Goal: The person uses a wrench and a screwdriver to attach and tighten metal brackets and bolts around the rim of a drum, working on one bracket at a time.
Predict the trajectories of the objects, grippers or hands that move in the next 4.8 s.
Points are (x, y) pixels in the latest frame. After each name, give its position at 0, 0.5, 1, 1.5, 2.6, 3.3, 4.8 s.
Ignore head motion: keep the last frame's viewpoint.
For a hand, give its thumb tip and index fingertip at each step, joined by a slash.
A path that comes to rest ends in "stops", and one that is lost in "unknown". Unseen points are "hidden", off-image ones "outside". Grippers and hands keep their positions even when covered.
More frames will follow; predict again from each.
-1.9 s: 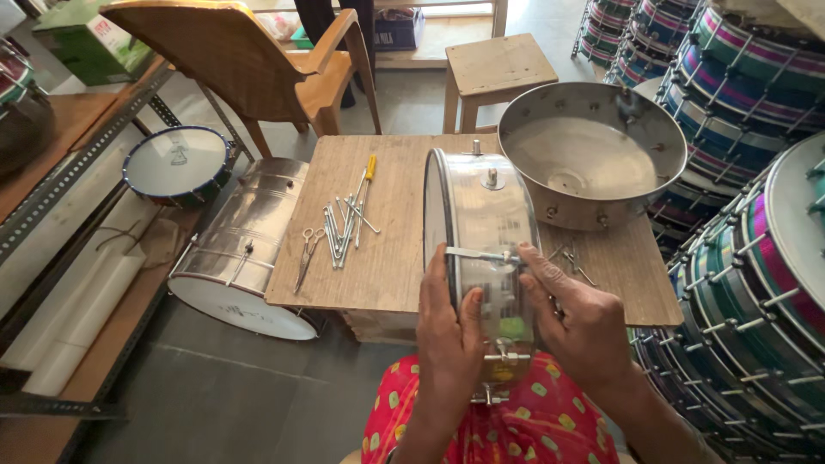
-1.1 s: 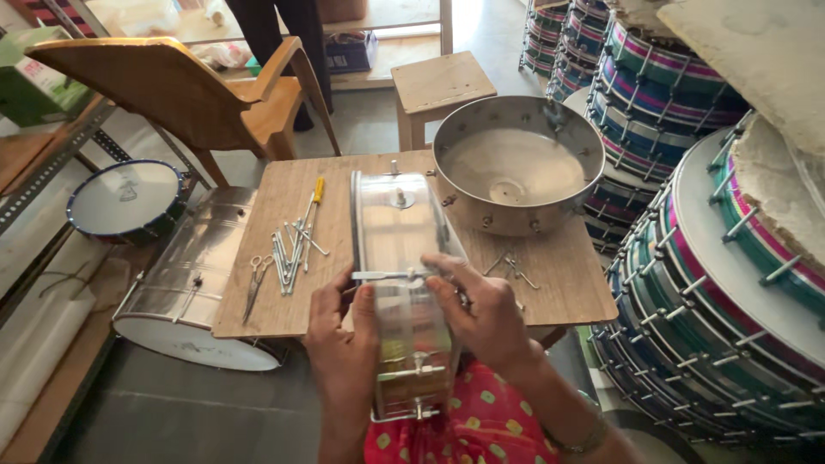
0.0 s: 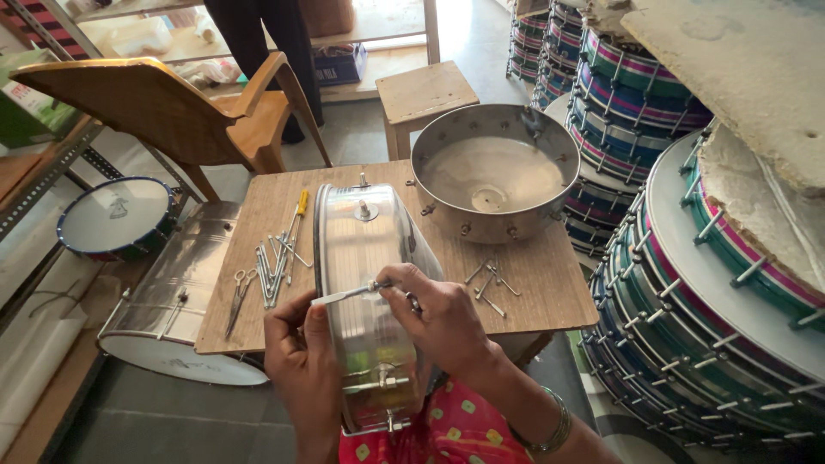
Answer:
shiny steel drum with white head: (371, 299) (371, 302) (374, 298) (376, 297) (381, 298) (375, 291) (344, 284)
steel wrench: (412, 302) (421, 299) (468, 283) (482, 294) (505, 258) hidden hidden
metal hook bolt: (348, 294) (364, 289) (416, 275) (423, 282) (488, 241) hidden hidden
metal hook bolt: (376, 384) (376, 384) (376, 384) (376, 384) hidden (390, 372) (327, 253)
left hand: (317, 305)/(313, 299) (325, 310)/(318, 297) (369, 311)/(353, 282) (356, 323)/(367, 279) (406, 363)/(381, 324) (399, 371)/(371, 364) (322, 257)/(316, 248)
right hand: (383, 292)/(382, 273) (394, 289)/(391, 267) (439, 276)/(433, 261) (453, 286)/(451, 275) (480, 251)/(486, 228) (509, 254)/(518, 243) (479, 329)/(480, 322)

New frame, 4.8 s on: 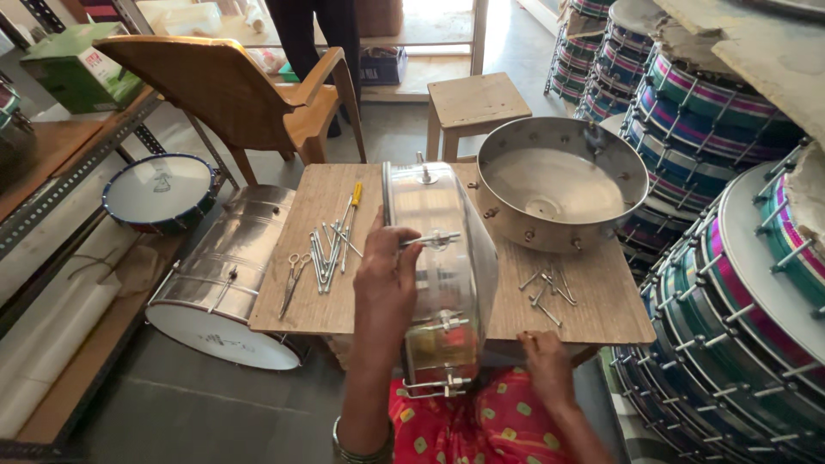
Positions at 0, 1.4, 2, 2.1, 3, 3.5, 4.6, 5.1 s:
shiny steel drum with white head: (436, 273) (446, 266) (459, 270) stops
steel wrench: hidden hidden (512, 248) (512, 253) (528, 237) (519, 205) (514, 215) (497, 270)
metal hook bolt: (431, 240) (450, 242) (462, 246) (461, 245) (467, 247) (470, 252) (472, 259) (472, 248)
left hand: (417, 245)/(411, 236) (445, 245)/(442, 237) (458, 248)/(453, 239) (454, 248)/(451, 240) (457, 253)/(452, 245) (462, 254)/(459, 246) (463, 260)/(460, 250) (462, 249)/(457, 238)
right hand: (528, 338)/(528, 331) (476, 255)/(487, 246) (486, 245)/(487, 229) (486, 251)/(484, 235) (502, 237)/(508, 220) (511, 160)/(512, 153) (505, 172)/(502, 171) (477, 311)/(488, 306)

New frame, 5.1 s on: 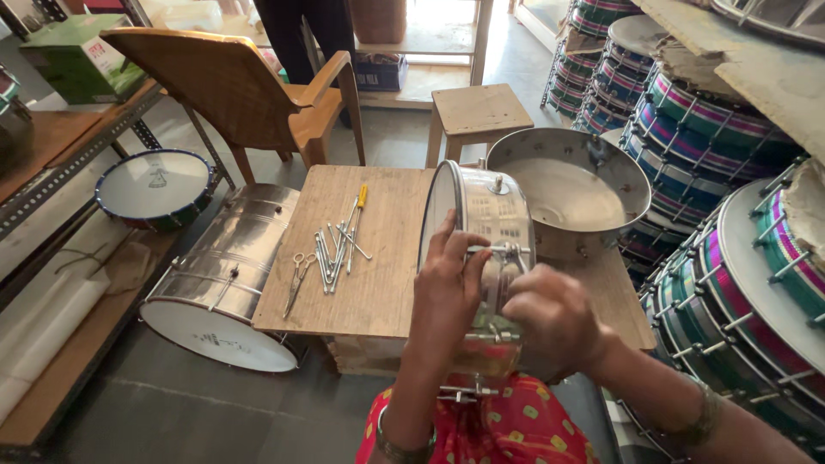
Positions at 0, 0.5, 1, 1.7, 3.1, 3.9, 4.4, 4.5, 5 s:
shiny steel drum with white head: (477, 273) (479, 274) (484, 277) (498, 277) (469, 238) (466, 240) (478, 263) (480, 266) (490, 272)
steel wrench: (523, 271) (543, 219) (547, 218) (552, 217) (565, 268) (541, 275) (542, 250) (537, 262) (529, 288)
metal hook bolt: (496, 249) (489, 256) (486, 259) (504, 261) (477, 249) (463, 246) (482, 240) stops
left hand: (486, 250)/(481, 240) (481, 262)/(447, 245) (484, 261)/(446, 252) (497, 266)/(462, 254) (451, 247)/(423, 229) (437, 242)/(417, 229) (472, 246)/(448, 231) stops
right hand: (503, 311)/(514, 306) (564, 167)/(551, 165) (535, 230)/(535, 237) (555, 174)/(547, 172) (536, 267)/(533, 246) (508, 265)/(507, 246) (512, 239)/(508, 230) (513, 248)/(512, 229) (524, 283)/(517, 230)

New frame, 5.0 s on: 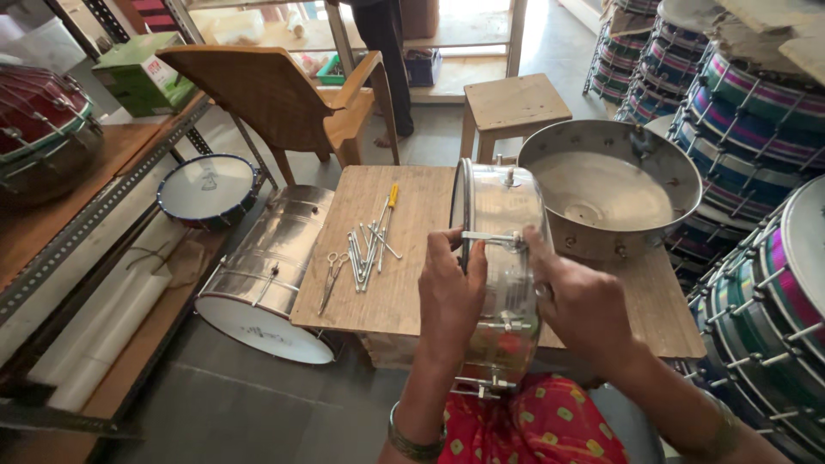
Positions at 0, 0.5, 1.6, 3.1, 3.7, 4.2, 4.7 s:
steel wrench: (539, 286) (537, 251) (527, 272) (549, 250) (550, 238) (587, 209) hidden
metal hook bolt: (492, 237) (498, 235) (493, 233) (493, 234) (504, 235) (529, 220) hidden
left hand: (480, 244)/(458, 233) (486, 241)/(462, 234) (484, 239)/(463, 224) (481, 240)/(457, 234) (477, 242)/(456, 220) (468, 243)/(474, 224) (480, 239)/(477, 224)
right hand: (534, 281)/(526, 229) (526, 249)/(538, 234) (529, 278)/(529, 221) (529, 246)/(529, 224) (530, 239)/(538, 222) (556, 212)/(556, 199) (504, 206)/(492, 184)

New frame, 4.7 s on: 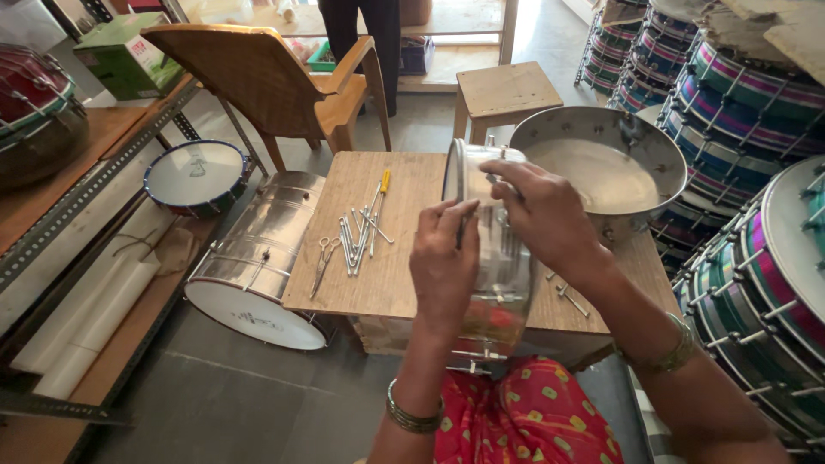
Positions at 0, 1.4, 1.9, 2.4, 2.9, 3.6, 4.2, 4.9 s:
shiny steel drum with white head: (490, 251) (457, 259) (481, 309) (485, 307) (484, 298) (482, 292) (485, 292) (466, 285)
steel wrench: hidden hidden hidden hidden hidden (639, 291) (538, 243) (577, 272)
metal hook bolt: (496, 296) (467, 311) (474, 281) (482, 282) (485, 274) (487, 264) (499, 293) (455, 265)
left hand: (474, 216)/(472, 201) (463, 313)/(448, 307) (474, 273)/(451, 268) (488, 276)/(464, 273) (492, 268)/(470, 263) (492, 267)/(480, 256) (506, 302)/(496, 289) (461, 270)/(451, 263)
right hand: (499, 184)/(487, 162) (491, 343)/(484, 332) (530, 324)/(528, 321) (550, 371)/(555, 359) (563, 352)/(562, 362) (658, 267)/(667, 246) (530, 211)/(523, 199) (601, 257)/(613, 238)

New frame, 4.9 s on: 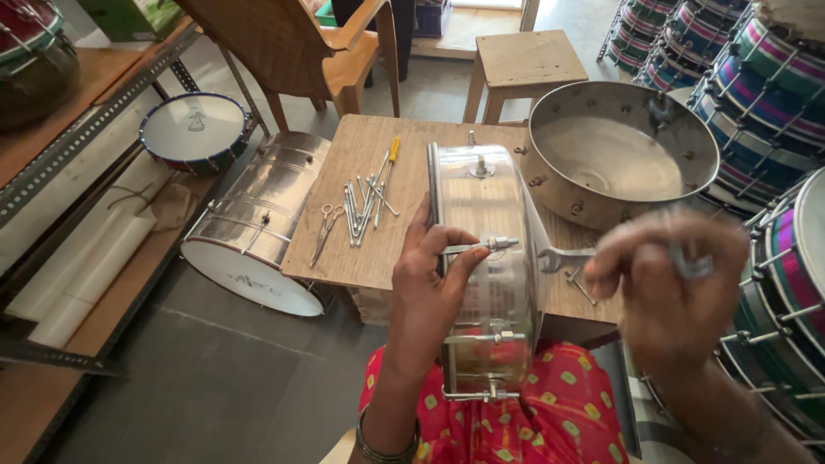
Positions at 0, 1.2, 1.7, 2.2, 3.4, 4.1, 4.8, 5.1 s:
shiny steel drum with white head: (486, 267) (514, 260) (522, 270) (525, 264) (519, 250) (518, 244) (512, 236) (512, 236)
steel wrench: (619, 262) (561, 270) (599, 207) (582, 206) (570, 226) (578, 209) (571, 185) hidden
metal hook bolt: (481, 245) (521, 238) (536, 261) (539, 255) (506, 209) (519, 190) (518, 167) (519, 163)
left hand: (482, 250)/(471, 242) (524, 243)/(510, 231) (544, 266)/(528, 251) (545, 262)/(530, 247) (493, 220)/(464, 197) (504, 194)/(478, 171) (501, 184)/(475, 150) (507, 176)/(476, 143)
right hand: (649, 247)/(667, 226) (555, 323)/(559, 327) (607, 160)/(590, 149) (575, 170)/(566, 158) (547, 217)/(542, 205) (557, 200)/(559, 191) (554, 183)/(560, 157) (555, 215)/(554, 179)

